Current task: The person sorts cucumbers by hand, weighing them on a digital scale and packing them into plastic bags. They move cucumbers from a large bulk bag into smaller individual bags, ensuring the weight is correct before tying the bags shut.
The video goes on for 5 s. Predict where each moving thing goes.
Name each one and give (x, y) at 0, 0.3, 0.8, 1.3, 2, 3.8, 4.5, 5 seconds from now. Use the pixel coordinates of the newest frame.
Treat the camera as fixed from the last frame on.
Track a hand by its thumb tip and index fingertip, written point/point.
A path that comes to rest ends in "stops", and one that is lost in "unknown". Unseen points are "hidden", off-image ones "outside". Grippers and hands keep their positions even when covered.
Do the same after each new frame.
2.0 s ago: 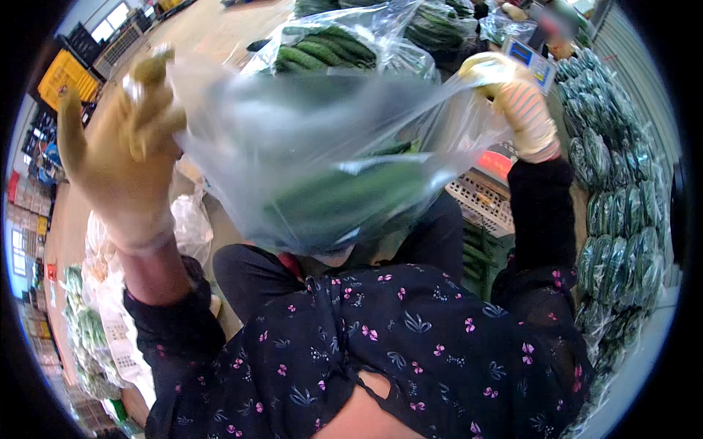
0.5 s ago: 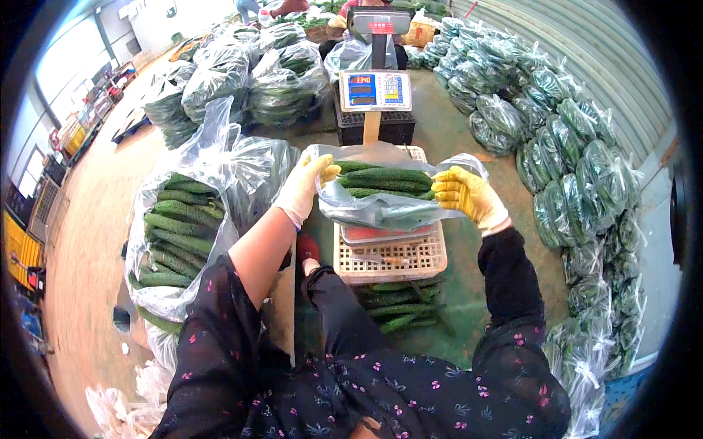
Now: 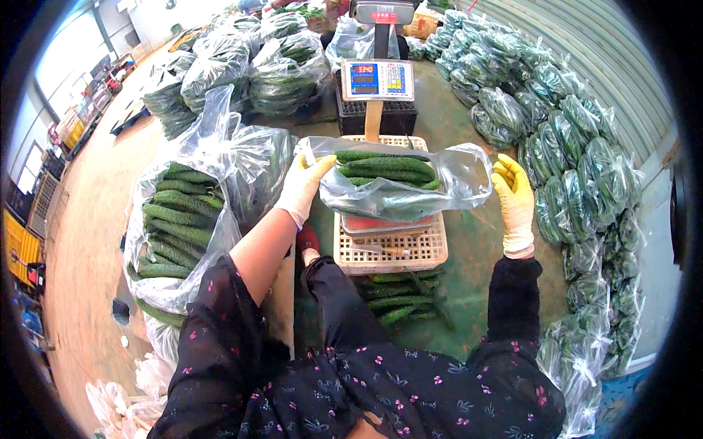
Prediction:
clear plastic bag of cucumbers: (384, 181) (383, 183) (370, 200) (374, 192) (379, 196) (368, 270) (344, 428) (354, 425)
curved green cucumber: (392, 166) (392, 166) (377, 181) (480, 169) (425, 290) (408, 275) stops
left hand: (333, 158)/(329, 151) (335, 167)/(338, 160) (312, 211)/(312, 187) (315, 201)/(308, 176) (262, 224)/(260, 208) (161, 66)/(188, 82) (352, 384)/(329, 328) (361, 354)/(377, 340)
right hand: (494, 175)/(500, 159) (444, 178)/(441, 168) (403, 174)/(402, 165) (469, 182)/(475, 160) (441, 288)/(440, 277) (555, 86)/(535, 46) (325, 352)/(315, 336) (318, 423)/(309, 409)

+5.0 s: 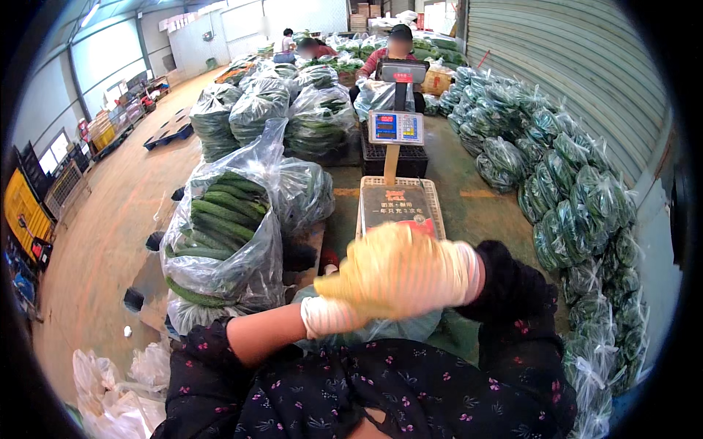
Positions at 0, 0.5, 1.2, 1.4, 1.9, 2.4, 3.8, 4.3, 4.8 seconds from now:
clear plastic bag of cucumbers: (379, 324) (384, 308) (393, 303) (396, 297) (377, 297) (371, 313) (379, 303) (475, 311) (526, 309)
left hand: (384, 291)/(395, 287) (376, 264)/(392, 282) (361, 288)/(366, 281) (348, 313)/(354, 307) (329, 268)/(342, 288) (371, 278)/(380, 284) (377, 265)/(373, 278) (284, 281)/(290, 292) (286, 310)/(294, 314)
right hand: (354, 306)/(351, 291) (400, 285)/(391, 262) (370, 228)/(361, 212) (403, 237)/(397, 230) (415, 275)/(406, 254) (377, 295)/(371, 269) (389, 295)/(388, 290) (496, 289)/(494, 291) (488, 296)/(487, 295)

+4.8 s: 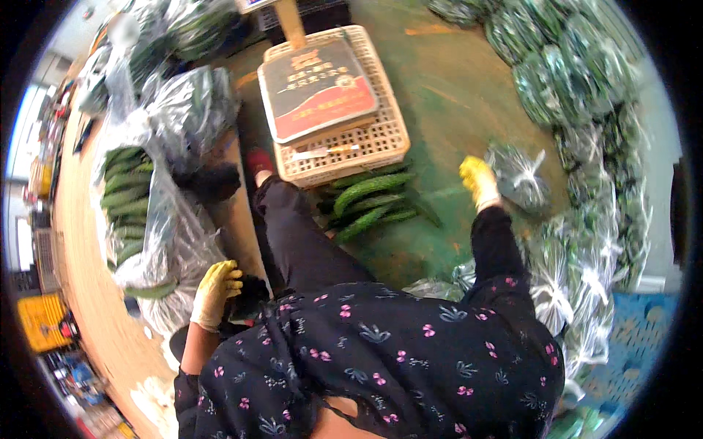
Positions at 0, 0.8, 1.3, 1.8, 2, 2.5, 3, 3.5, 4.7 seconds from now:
thin clear plastic bag: hidden hidden hidden hidden hidden (270, 359) (274, 355) (202, 367) (186, 207)
left hand: (217, 267)/(230, 264) (201, 350)/(191, 344) (209, 362)/(204, 354) (194, 348)/(193, 345) (184, 349)/(182, 345) (276, 361)/(282, 363) (271, 342)/(271, 347) (216, 370)/(218, 372) (175, 311)/(193, 302)
right hand: (466, 165)/(464, 163) (256, 212)/(260, 213) (328, 228)/(331, 230) (295, 221)/(299, 223) (244, 237)/(248, 238) (254, 227)/(258, 229) (326, 115)/(329, 118) (171, 256)/(164, 248) (197, 129)/(181, 129)

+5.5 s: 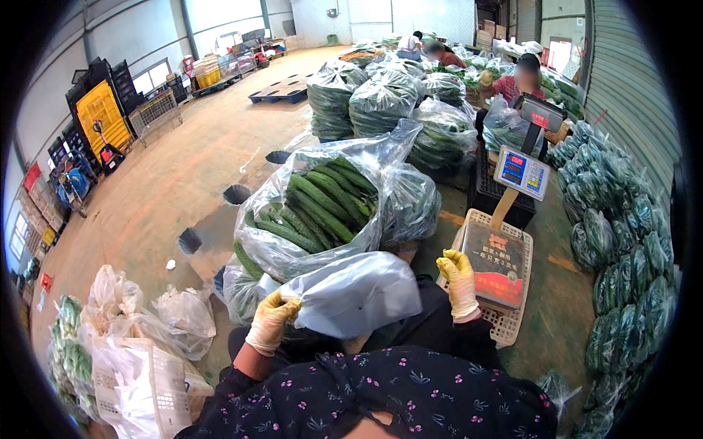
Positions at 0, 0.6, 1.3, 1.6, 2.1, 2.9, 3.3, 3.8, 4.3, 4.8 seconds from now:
curved green cucumber: hidden hidden hidden (465, 353) (465, 353) (531, 312) (493, 218) hidden hidden hidden
thin clear plastic bag: (354, 294) (341, 303) (367, 266) (420, 258) (398, 249) (421, 245) (410, 249) (352, 284) (356, 277) (348, 283)
left hand: (296, 305)/(298, 301) (302, 293)/(301, 291) (334, 246)/(337, 229) (336, 263)/(338, 268) (338, 207)/(353, 223) (380, 191)/(393, 193) (345, 176)/(373, 173) (272, 253)/(297, 249) (249, 232)/(267, 223) (259, 241)/(277, 235)
right hand: (437, 261)/(436, 255) (384, 285)/(390, 287) (405, 239)/(400, 226) (466, 257)/(473, 232) (474, 376)/(478, 371) (510, 332)/(511, 320) (428, 258)/(424, 238) (405, 289)/(400, 275) (507, 307)/(499, 294) (477, 368)/(487, 364)

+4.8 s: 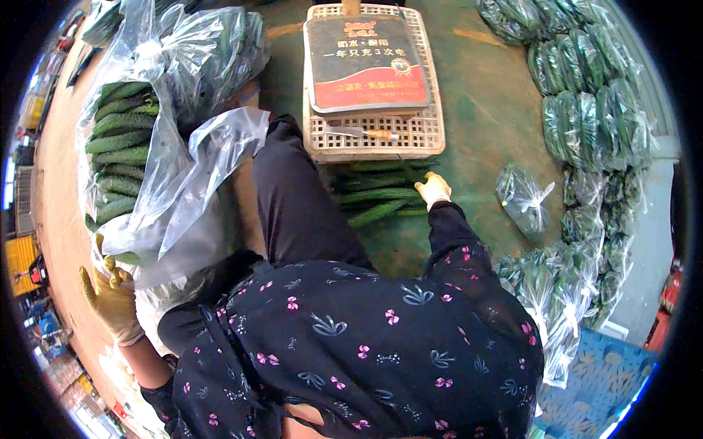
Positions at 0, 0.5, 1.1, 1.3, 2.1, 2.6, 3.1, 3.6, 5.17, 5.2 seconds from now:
thin clear plastic bag: (187, 203) (187, 219) (181, 230) (168, 241) (155, 287) (152, 283) (198, 274) (182, 293) (163, 295) (159, 295)
long straight cucumber with stem: (390, 167) (390, 167) (317, 82) (206, 138) (204, 165) (196, 173) (460, 125) hidden hidden hidden
green cucumber: hidden hidden hidden hidden hidden hidden hidden hidden (179, 173) (200, 192)
left hand: (85, 271)/(94, 239) (99, 297)/(111, 264) (130, 312)/(130, 276) (129, 310)/(137, 259) (118, 335)/(127, 271) (144, 353)/(142, 286) (176, 324)/(176, 274) (162, 345)/(159, 288) (130, 332)/(132, 273) (128, 333)/(130, 273)
right hand: (417, 185)/(427, 175) (437, 180)/(442, 165) (388, 15)/outside (167, 150)/(152, 121) (184, 192)/(161, 181) (168, 203)/(144, 177) (466, 96)/(466, 81) (397, 160)/(395, 149) (203, 235)/(184, 233) (218, 228)/(200, 226)

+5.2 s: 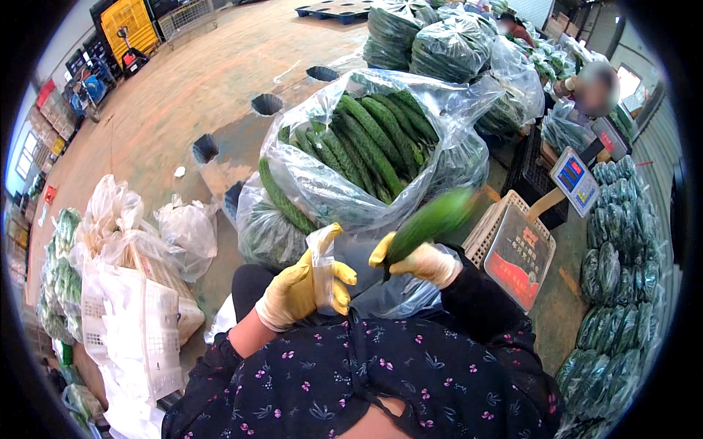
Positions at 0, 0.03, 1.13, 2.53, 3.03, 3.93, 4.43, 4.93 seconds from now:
thin clear plastic bag: (379, 283) (380, 281) (385, 267) (411, 277) (404, 252) (382, 253) (372, 276) (361, 280)
green cucumber: (428, 225) (409, 243) (378, 268) (393, 271) hidden hidden hidden hidden
long green cucumber: (387, 123) (387, 123) (387, 123) (387, 123) (387, 123) (445, 213) (367, 284) (353, 282)
left hand: (302, 265)/(338, 231) (301, 265)/(338, 229) (293, 286)/(353, 268) (298, 303)/(355, 257) (306, 249)/(351, 228) (288, 251)/(332, 226) (275, 278)/(316, 242) (273, 276)/(314, 243)
right hand: (393, 270)/(379, 253) (393, 273)/(379, 257) (384, 177)/(392, 169) (477, 338)/(472, 341) (431, 177)/(431, 159) (385, 274)/(381, 253) (377, 276)/(367, 267) (331, 240)/(322, 221)

